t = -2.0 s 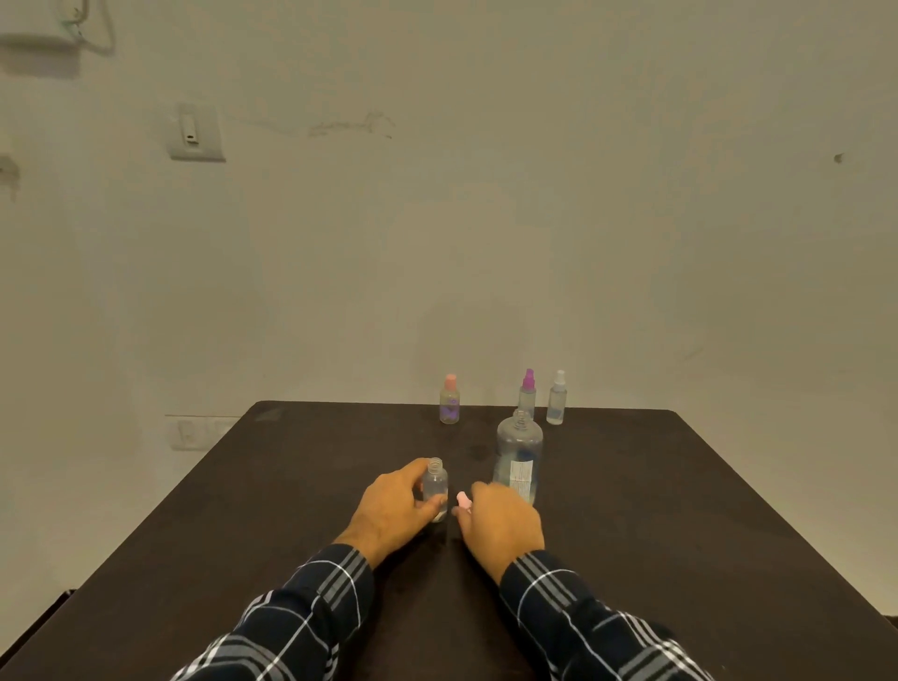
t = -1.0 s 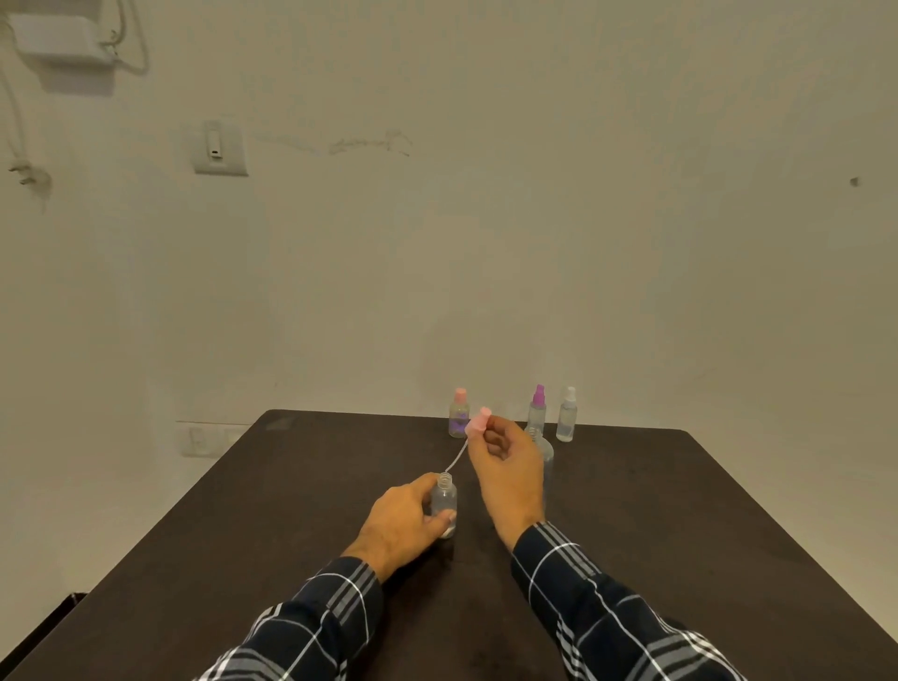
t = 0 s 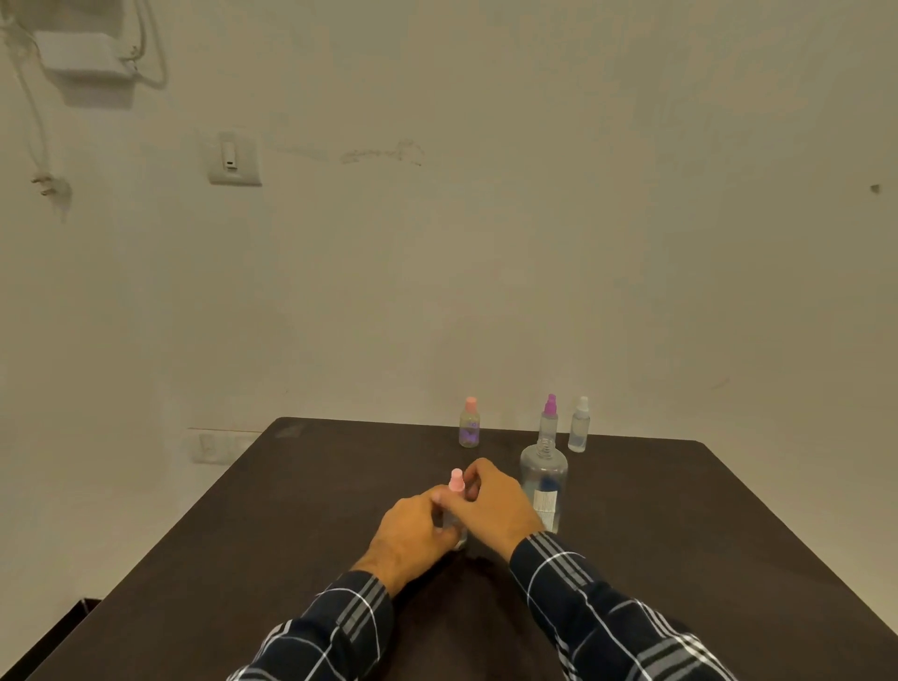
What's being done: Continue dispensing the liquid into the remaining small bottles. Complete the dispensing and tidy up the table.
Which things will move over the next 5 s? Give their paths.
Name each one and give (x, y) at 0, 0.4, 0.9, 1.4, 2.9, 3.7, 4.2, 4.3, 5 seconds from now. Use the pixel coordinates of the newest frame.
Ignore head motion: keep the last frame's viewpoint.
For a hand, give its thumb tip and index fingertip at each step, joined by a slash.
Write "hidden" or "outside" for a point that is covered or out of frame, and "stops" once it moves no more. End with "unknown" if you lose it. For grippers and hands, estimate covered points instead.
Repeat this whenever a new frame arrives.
small clear spray bottle: (455, 524) (455, 519) (455, 519) (453, 518) (454, 521) (455, 520) (473, 475) (484, 459) (516, 431)
pink spray nozzle with tube: (457, 482) (456, 481) (456, 480) (455, 480) (456, 483) (456, 484) (475, 445) (486, 431) (517, 406)
left hand: (466, 522)/(460, 507) (466, 523)/(459, 493) (464, 523)/(458, 491) (462, 522)/(457, 499) (462, 523)/(458, 502) (466, 525)/(457, 500) (483, 480)/(476, 464) (494, 464)/(486, 451) (519, 427)/(511, 420)
right hand: (436, 489)/(461, 484) (453, 479)/(453, 476) (456, 480)/(455, 471) (446, 478)/(462, 453) (445, 495)/(459, 489) (527, 492)/(589, 472) (513, 479)/(543, 451) stops

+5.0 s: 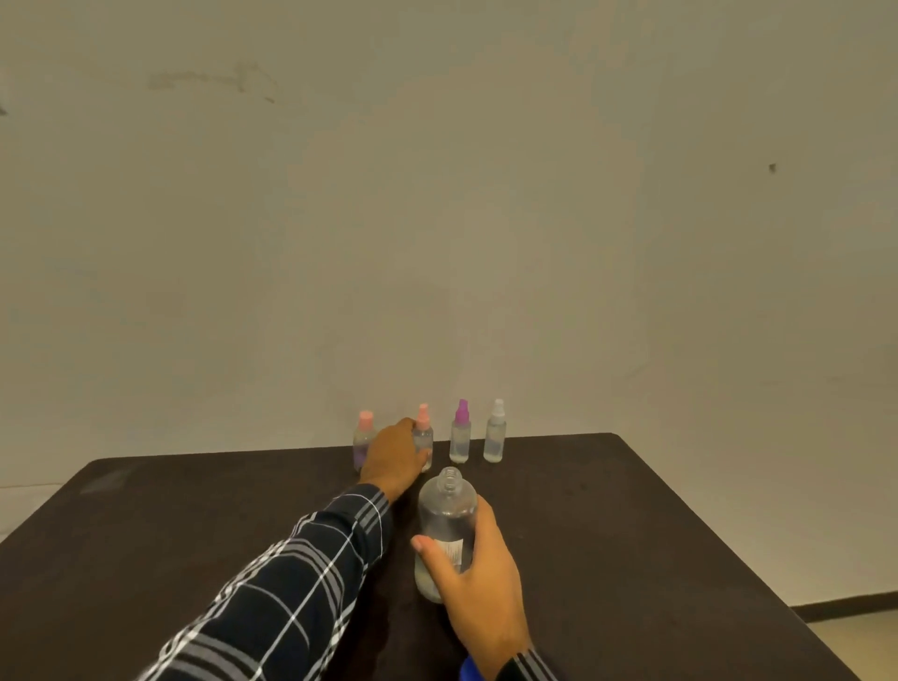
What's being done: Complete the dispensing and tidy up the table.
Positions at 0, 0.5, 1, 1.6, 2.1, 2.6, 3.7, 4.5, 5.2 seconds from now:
small bottle with purple label: (362, 448) (362, 448) (375, 438) (364, 506) (343, 618) (339, 647) (342, 643) (347, 629) (347, 613)
pink screw cap: (365, 418) (365, 418) (372, 419) (362, 468) (339, 566) (347, 590) (347, 591) (372, 557) (381, 631)
left hand: (426, 443)/(418, 433) (389, 432)/(369, 427) (383, 439)/(373, 410) (378, 506)/(360, 468) (361, 625)/(344, 565) (360, 652)/(350, 608) (362, 657)/(347, 618) (366, 661)/(345, 630) (365, 650)/(350, 570)
right hand: (415, 537)/(455, 484) (415, 542)/(451, 489) (416, 543)/(457, 485) (416, 545)/(453, 494) (436, 552)/(460, 537) (326, 603)/(349, 592) (345, 595)/(339, 569) (370, 550)/(365, 530) (472, 525)/(501, 522)

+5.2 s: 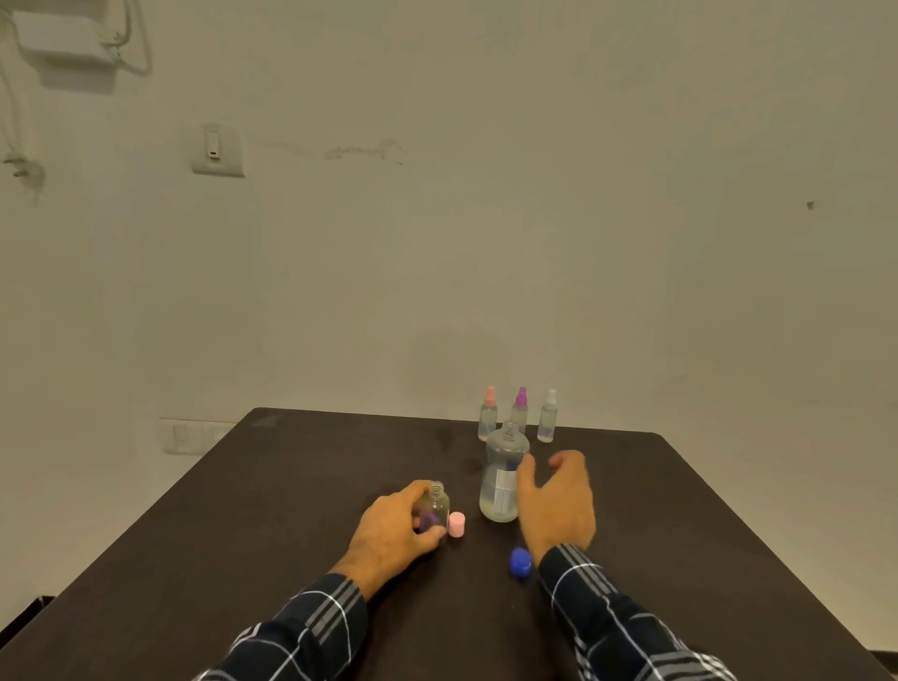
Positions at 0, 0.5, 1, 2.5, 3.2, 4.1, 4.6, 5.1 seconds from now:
large clear labelled bottle: (504, 473) (499, 471) (483, 484) (481, 473) (483, 468) stops
right hand: (524, 455)/(546, 458) (483, 483)/(508, 430) (483, 500)/(454, 451) (485, 488)/(445, 451) stops

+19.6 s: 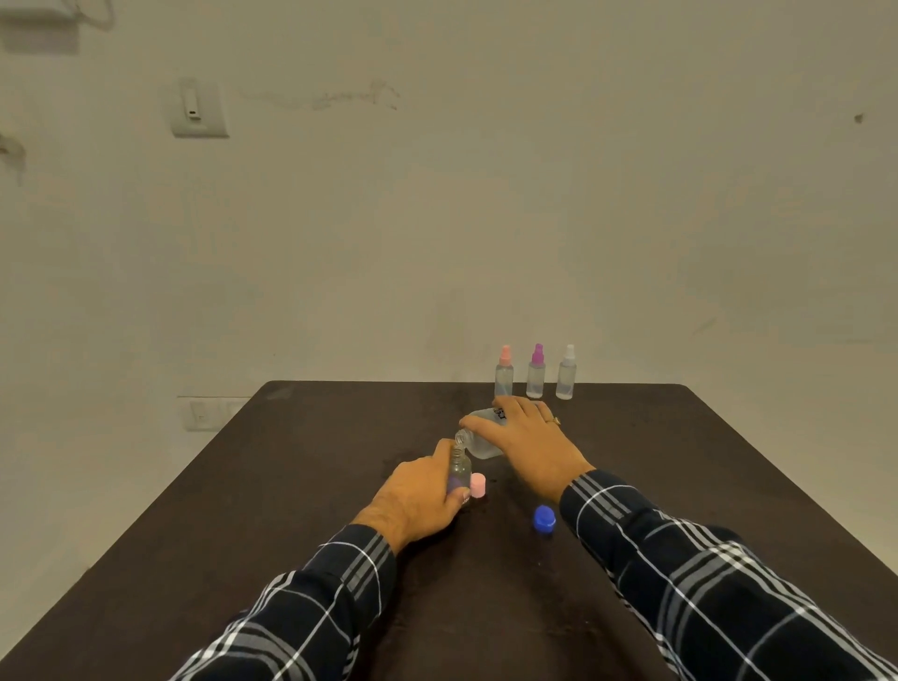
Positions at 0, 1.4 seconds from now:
large clear labelled bottle: (504, 430) (526, 432)
right hand: (504, 449)/(463, 415) (530, 427)/(551, 423)

